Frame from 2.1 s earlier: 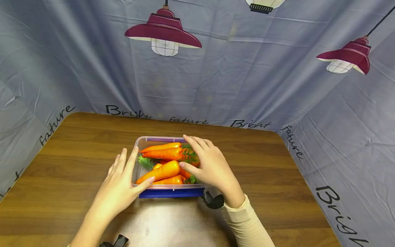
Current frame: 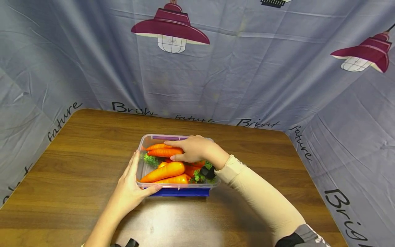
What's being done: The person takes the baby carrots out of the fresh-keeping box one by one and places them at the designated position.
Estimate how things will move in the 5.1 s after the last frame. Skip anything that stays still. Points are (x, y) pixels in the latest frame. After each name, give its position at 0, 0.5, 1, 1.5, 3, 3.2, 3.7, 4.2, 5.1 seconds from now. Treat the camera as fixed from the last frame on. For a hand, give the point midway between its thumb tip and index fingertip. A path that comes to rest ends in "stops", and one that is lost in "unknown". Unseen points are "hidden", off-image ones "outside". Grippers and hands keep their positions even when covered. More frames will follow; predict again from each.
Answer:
dark orange carrot: (167, 152) (166, 153) (166, 155) (167, 152) (231, 147) (234, 150) (233, 157) (231, 157) (228, 152)
right hand: (169, 151) (164, 154) (162, 158) (167, 155) (232, 147) (235, 151) (234, 156) (233, 157) (229, 152)

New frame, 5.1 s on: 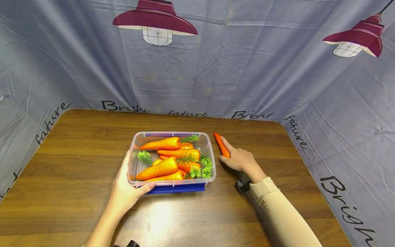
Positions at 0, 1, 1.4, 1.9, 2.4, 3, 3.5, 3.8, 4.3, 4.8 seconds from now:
light orange carrot: (159, 169) (159, 169) (159, 169) (159, 169) (159, 169) (159, 169) (157, 170) (156, 170) (162, 166) (177, 151)
right hand: (224, 146) (227, 142) (221, 134) (194, 137) (171, 150) (159, 163) (157, 168) (156, 169) (161, 165) (178, 151)

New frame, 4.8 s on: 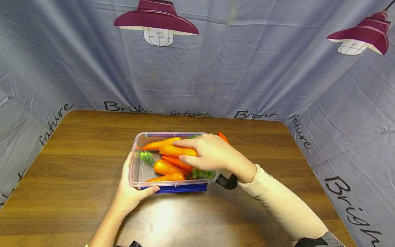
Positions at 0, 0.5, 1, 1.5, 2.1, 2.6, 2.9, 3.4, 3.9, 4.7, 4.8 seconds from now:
light orange carrot: (178, 151) (222, 137) (243, 141) (244, 145) (243, 144) (242, 143) (242, 143) (242, 143) (247, 144) stops
right hand: (180, 151) (222, 135) (244, 138) (246, 143) (243, 143) (243, 143) (243, 143) (243, 143) (242, 133) (186, 132) (183, 135)

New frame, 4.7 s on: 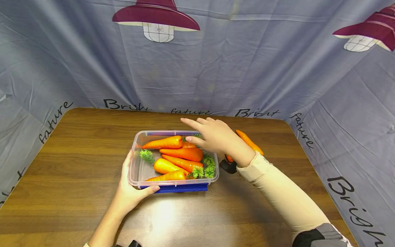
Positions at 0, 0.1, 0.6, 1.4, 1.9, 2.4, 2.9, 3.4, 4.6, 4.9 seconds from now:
orange carrot: (165, 143) (165, 143) (165, 143) (165, 143) (162, 147) (161, 147) (160, 147) (160, 148) (207, 130) (226, 136)
right hand: (187, 131) (183, 134) (176, 143) (170, 148) (167, 149) (163, 150) (161, 149) (159, 150) (208, 129) (228, 134)

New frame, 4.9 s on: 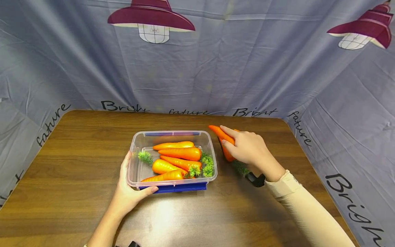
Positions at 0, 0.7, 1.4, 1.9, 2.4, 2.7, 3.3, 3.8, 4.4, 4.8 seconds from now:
orange carrot: (223, 135) (243, 147) (241, 149) (238, 148) (237, 147) (236, 146) (241, 153) stops
right hand: (225, 133) (245, 144) (244, 148) (242, 147) (241, 147) (241, 148) (232, 135) (200, 141) (184, 151) (181, 155)

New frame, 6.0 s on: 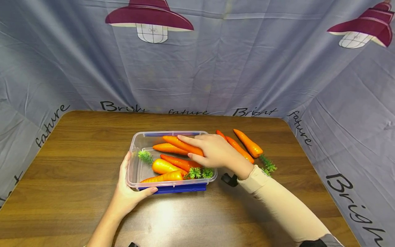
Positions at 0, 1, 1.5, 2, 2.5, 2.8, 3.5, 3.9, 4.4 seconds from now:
dark orange carrot: (185, 145) (269, 148) (275, 154) (273, 153) stops
right hand: (186, 147) (271, 147) (277, 152) (275, 152) (273, 150) (272, 149) (272, 148) (273, 138) (227, 137)

